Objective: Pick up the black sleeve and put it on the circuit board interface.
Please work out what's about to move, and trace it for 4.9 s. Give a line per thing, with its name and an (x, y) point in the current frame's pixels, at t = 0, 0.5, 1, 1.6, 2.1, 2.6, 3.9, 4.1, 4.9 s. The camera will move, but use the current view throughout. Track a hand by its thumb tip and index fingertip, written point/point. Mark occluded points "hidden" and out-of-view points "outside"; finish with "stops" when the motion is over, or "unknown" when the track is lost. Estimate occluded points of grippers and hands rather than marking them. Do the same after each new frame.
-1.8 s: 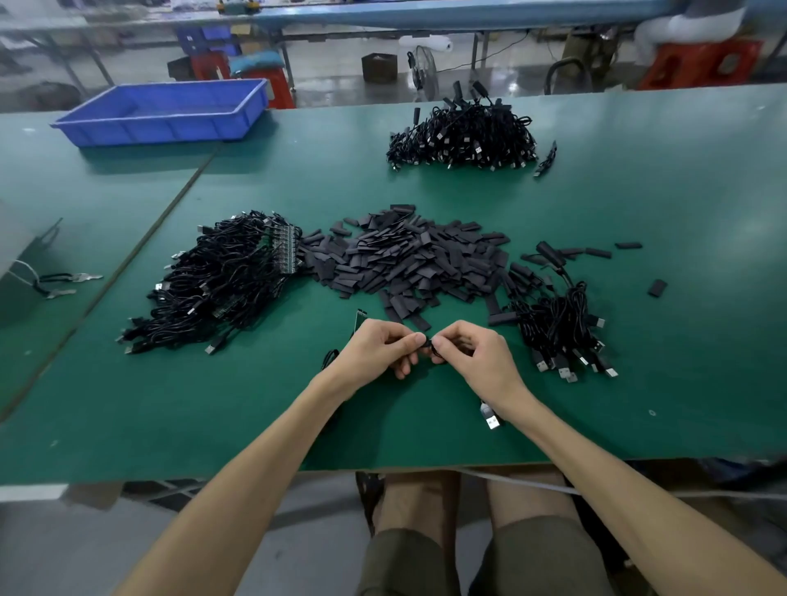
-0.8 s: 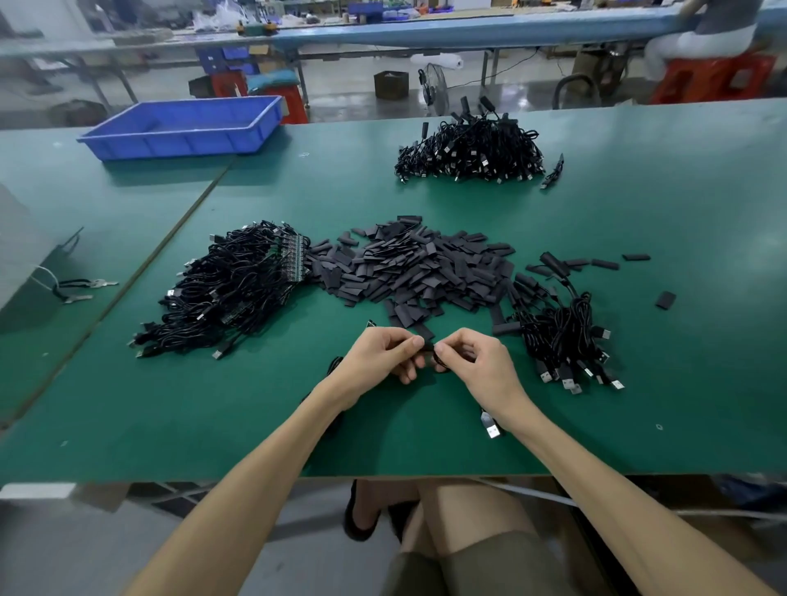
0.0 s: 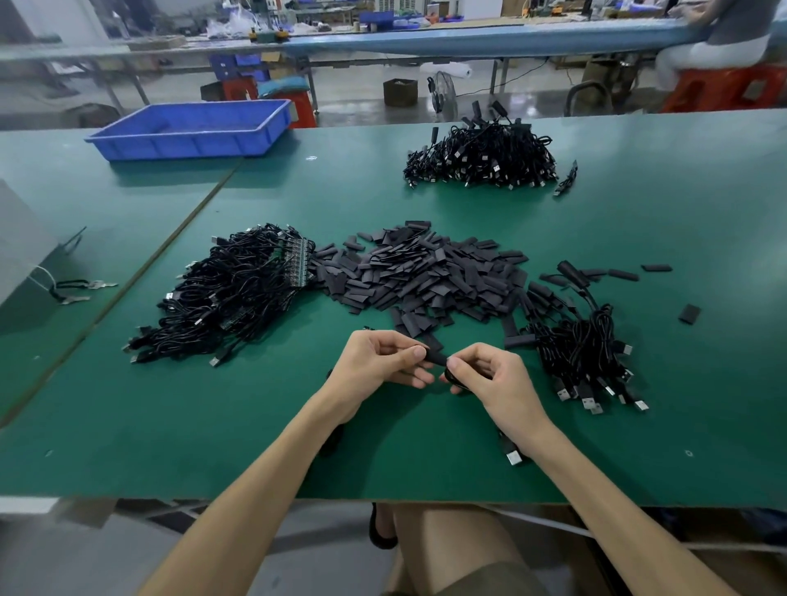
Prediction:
black USB cable with circuit board: (503, 439) (505, 444) (507, 446) (504, 441) (551, 356) (564, 352) hidden hidden hidden
black sleeve: (435, 358) (437, 363) (438, 367) (442, 359) (541, 305) (562, 302) hidden hidden hidden
black USB cable with circuit board: hidden hidden hidden hidden (328, 424) (333, 419) (377, 434) (377, 436) (419, 379)
black USB cable with circuit board: hidden hidden hidden hidden (313, 416) (322, 416) (372, 433) (372, 437) (390, 357)
left hand: (424, 351)/(426, 355) (425, 362)/(418, 364) (432, 373)/(421, 373) (432, 361)/(425, 362) (377, 337)/(364, 336) (384, 345)/(379, 342) (433, 364)/(431, 362) (431, 365)/(434, 362) (347, 321)/(347, 318)
right hand: (450, 363)/(449, 371) (450, 367)/(450, 376) (449, 370)/(450, 377) (454, 358)/(452, 365) (547, 319)/(553, 307) (575, 318)/(584, 309) (441, 372)/(452, 376) (441, 371)/(452, 376) (465, 350)/(458, 352)

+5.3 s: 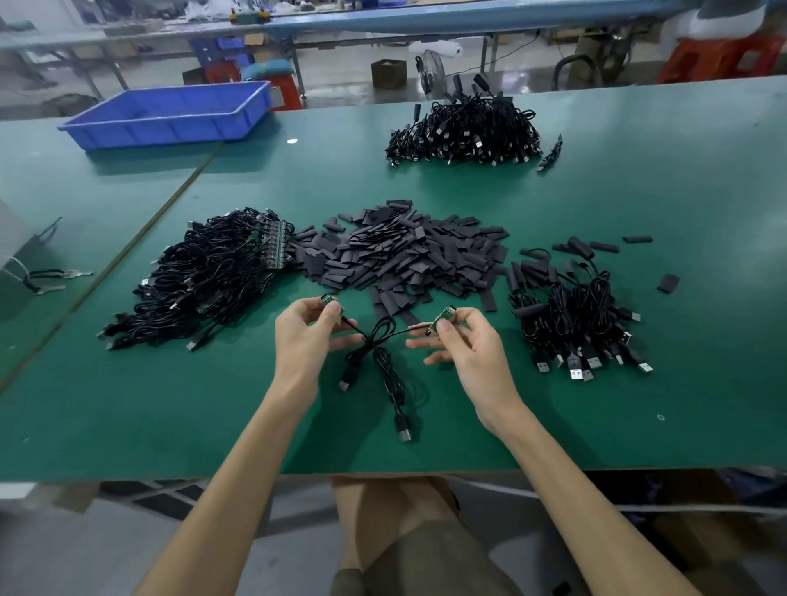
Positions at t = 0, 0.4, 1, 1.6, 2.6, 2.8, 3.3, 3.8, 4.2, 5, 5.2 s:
black USB cable with circuit board: (391, 379) (415, 418) (418, 408) (433, 405) (439, 401) (440, 406) (438, 411) (441, 410) (459, 410) (465, 420) (465, 422)
black USB cable with circuit board: (371, 340) (381, 347) (329, 360) (288, 370) (294, 359) stops
black sleeve: hidden hidden hidden hidden (418, 311) (419, 325) (404, 322) (396, 317) (394, 311) (394, 326) (392, 330)
left hand: (334, 306)/(335, 310) (400, 319)/(398, 313) (412, 320)/(417, 304) (345, 329)/(353, 300) (401, 317)/(415, 318) (407, 327)/(418, 331) (399, 332)/(407, 333) (392, 325)/(407, 319) (388, 321)/(397, 314) (367, 333)/(398, 316) (360, 328)/(393, 322)
right hand: (442, 321)/(438, 325) (436, 323)/(434, 324) (394, 357)/(399, 344) (428, 325)/(426, 313) (431, 324)/(431, 310) (431, 326)/(429, 324) (425, 325)/(416, 339) (431, 320)/(407, 325) (432, 313)/(428, 349) (421, 331)/(438, 368) (419, 331)/(436, 370)

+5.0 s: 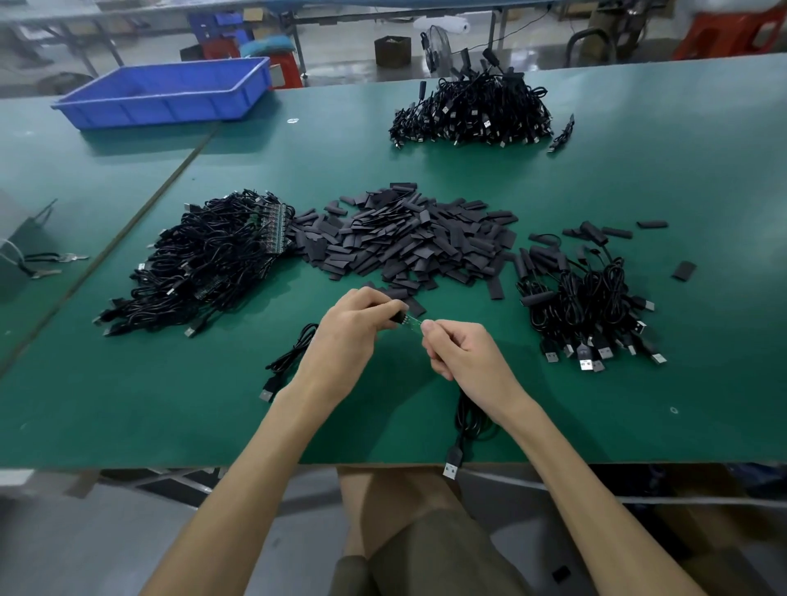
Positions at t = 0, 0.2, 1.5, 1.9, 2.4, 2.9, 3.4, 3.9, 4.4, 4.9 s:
black sleeve: (397, 316) (395, 320) (406, 336) (410, 340) (409, 341) (409, 337) (412, 338) (412, 331) (415, 325) (415, 326)
left hand: (369, 322)/(401, 306) (362, 317)/(396, 312) (386, 337)/(409, 325) (378, 335)/(410, 330) (387, 343)/(409, 339) (379, 334)/(410, 330) (389, 335)/(415, 331) (399, 336)/(415, 321) (405, 329)/(414, 314) (395, 327)/(408, 318)
right hand: (425, 321)/(442, 360) (423, 321)/(440, 361) (417, 327)/(431, 367) (417, 328)/(433, 370) (414, 326)/(426, 371) (413, 322)/(423, 375) (416, 322)/(424, 375) (422, 321)/(426, 366) (430, 316)/(433, 361) (436, 311)/(441, 357)

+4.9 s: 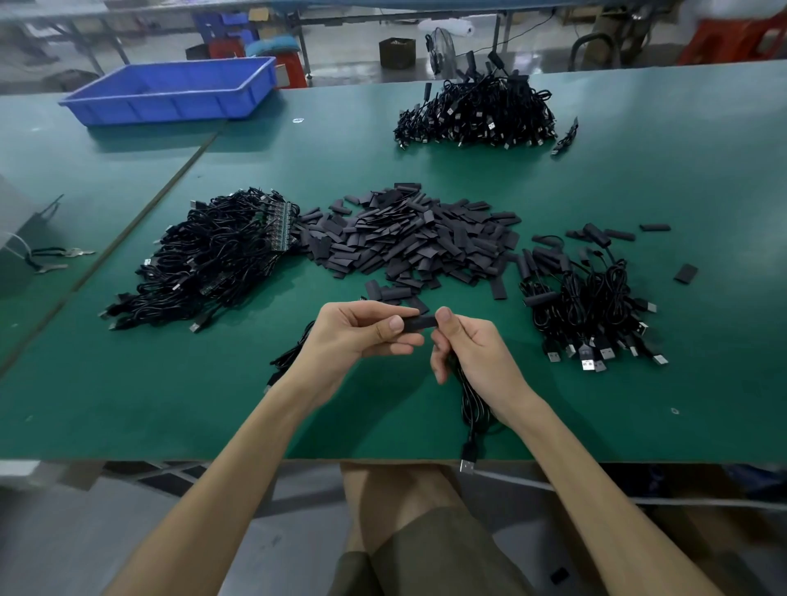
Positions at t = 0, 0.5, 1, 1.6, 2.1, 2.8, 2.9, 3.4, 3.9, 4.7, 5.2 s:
black USB cable with circuit board: (475, 408) (479, 403) (564, 319) hidden hidden hidden hidden hidden hidden hidden hidden
black USB cable with circuit board: (294, 350) (294, 350) (312, 350) (399, 376) (475, 408) (470, 410) (468, 410) (464, 412) (469, 414) (475, 418) (473, 421)
black sleeve: (419, 322) (424, 307) (571, 241) hidden hidden hidden hidden hidden hidden hidden hidden
black sleeve: hidden hidden hidden hidden (374, 296) (349, 310) (347, 312) (369, 311) (396, 320) (392, 321) (388, 325)
left hand: (400, 323)/(412, 314) (383, 312)/(391, 304) (351, 308)/(353, 313) (418, 305)/(408, 311) (361, 303)/(386, 279) (367, 314)/(353, 309) (363, 315)/(353, 310) (374, 316)/(376, 308) (382, 328)/(399, 307) (367, 321)/(393, 313) (369, 324)/(392, 317)
right hand: (440, 307)/(444, 353) (447, 302)/(430, 338) (571, 255)/(580, 245) (444, 310)/(443, 289) (435, 313)/(418, 320) (427, 331)/(423, 325) (427, 330)/(425, 327) (421, 331)/(420, 326) (427, 329)/(425, 328) (421, 334)/(417, 334) (417, 338)/(412, 339)

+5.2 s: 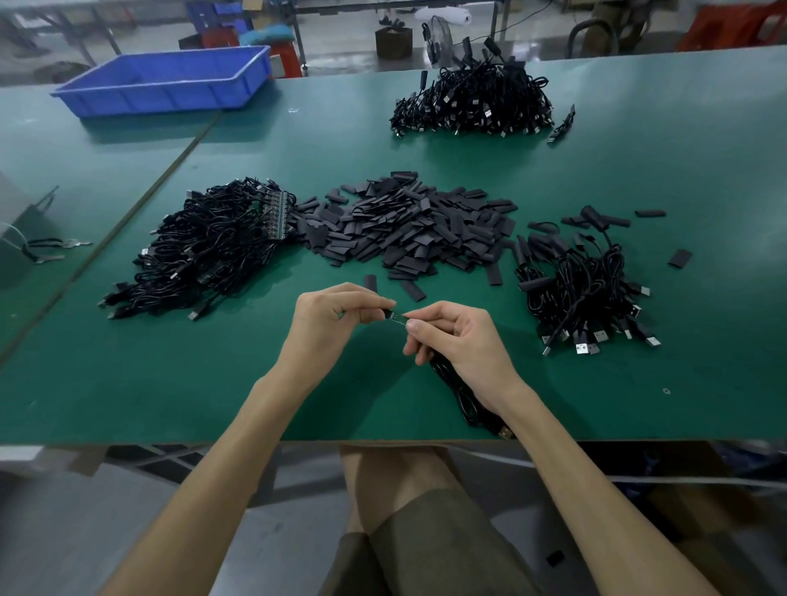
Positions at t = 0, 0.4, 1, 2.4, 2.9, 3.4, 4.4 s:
black sleeve: (384, 312) (383, 315) (395, 319) (382, 343) stops
left hand: (365, 311)/(388, 304) (364, 315)/(386, 306) (381, 318)/(397, 309) (386, 336)/(389, 358) (381, 336)/(386, 351) (377, 341)/(386, 351) (382, 344)/(390, 352)
right hand: (413, 324)/(407, 325) (409, 328)/(406, 330) (411, 326)/(407, 326) (399, 349)/(395, 344) (397, 348)/(400, 338) (395, 357)/(401, 351) (392, 356)/(399, 352)

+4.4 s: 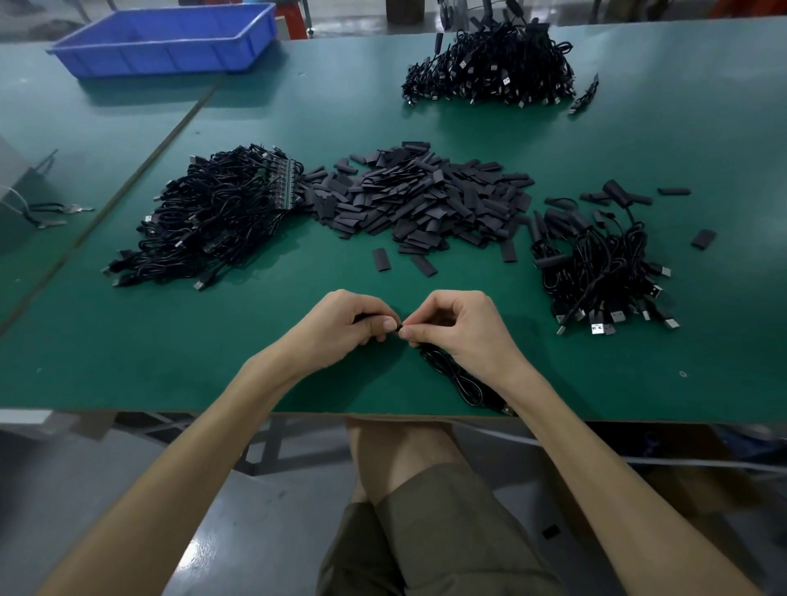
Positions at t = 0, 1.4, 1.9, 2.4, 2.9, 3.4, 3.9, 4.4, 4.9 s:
black USB cable with circuit board: (461, 380) (461, 377) (461, 377) (462, 375) (460, 373) (460, 375) (462, 370) (460, 367) (456, 363)
black sleeve: (389, 323) (391, 325) (392, 325) (391, 323) (390, 319) (389, 322) (386, 313) (385, 312) (386, 303)
left hand: (392, 321)/(400, 329) (385, 317)/(392, 326) (384, 318)/(391, 326) (384, 318)/(396, 325) (384, 319)/(395, 318) (384, 321)/(397, 319) (369, 303)/(387, 297) (369, 300)/(384, 299) (370, 296)/(381, 290)
right hand: (402, 333)/(409, 329) (407, 327)/(409, 324) (405, 327)/(407, 325) (405, 326)/(407, 323) (405, 324)/(407, 321) (403, 327)/(405, 323) (408, 318)/(412, 315) (408, 320)/(412, 315) (408, 311)/(412, 302)

